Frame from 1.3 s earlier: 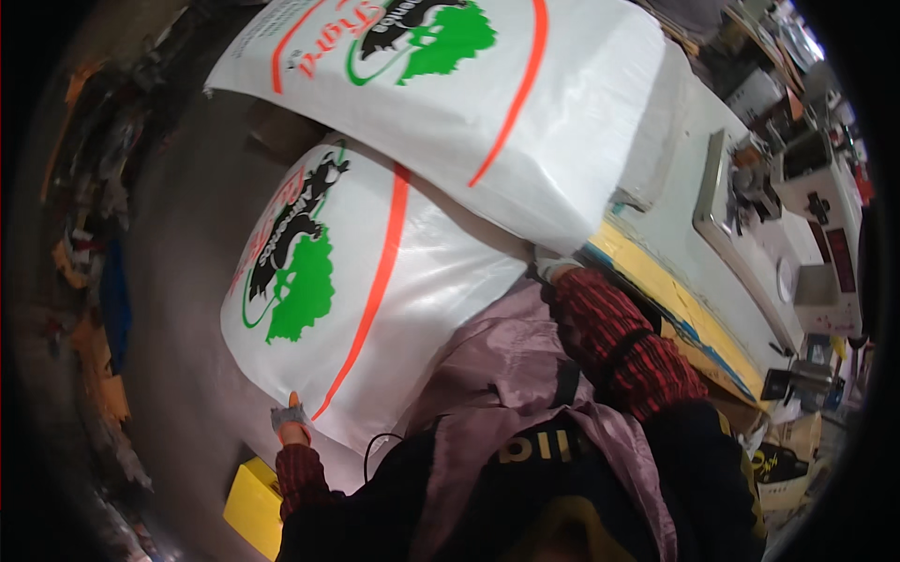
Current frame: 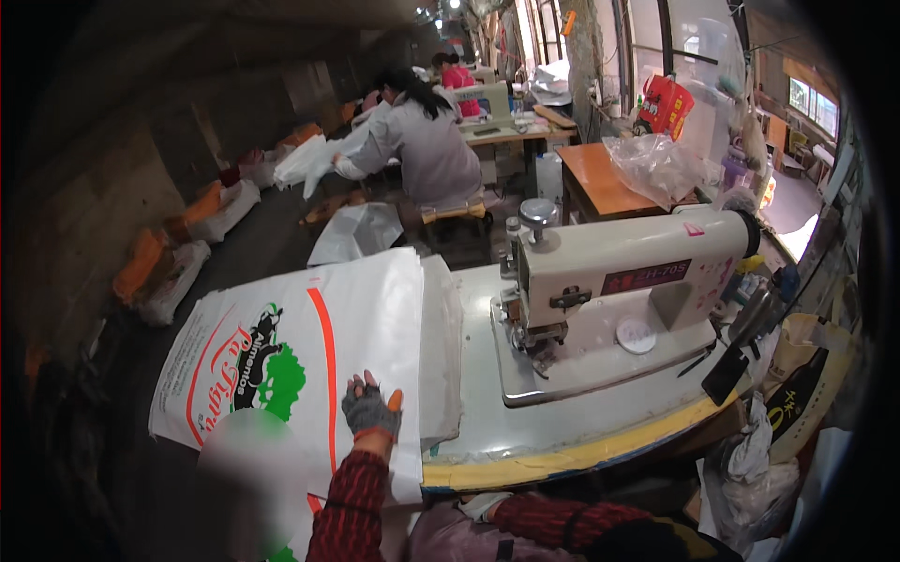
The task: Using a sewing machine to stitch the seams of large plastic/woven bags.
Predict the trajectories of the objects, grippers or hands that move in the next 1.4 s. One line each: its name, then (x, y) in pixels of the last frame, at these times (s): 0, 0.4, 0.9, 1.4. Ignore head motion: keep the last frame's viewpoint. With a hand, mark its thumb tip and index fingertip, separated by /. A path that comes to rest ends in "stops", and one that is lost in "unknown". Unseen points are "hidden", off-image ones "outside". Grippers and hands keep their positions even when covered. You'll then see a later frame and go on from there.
left hand: (395, 401)/(367, 374) (368, 370)/(362, 372) (367, 391)/(365, 398) (369, 388)/(366, 391)
right hand: (455, 504)/(458, 494) (461, 511)/(467, 504) (422, 486)/(424, 479) (424, 448)/(423, 439)

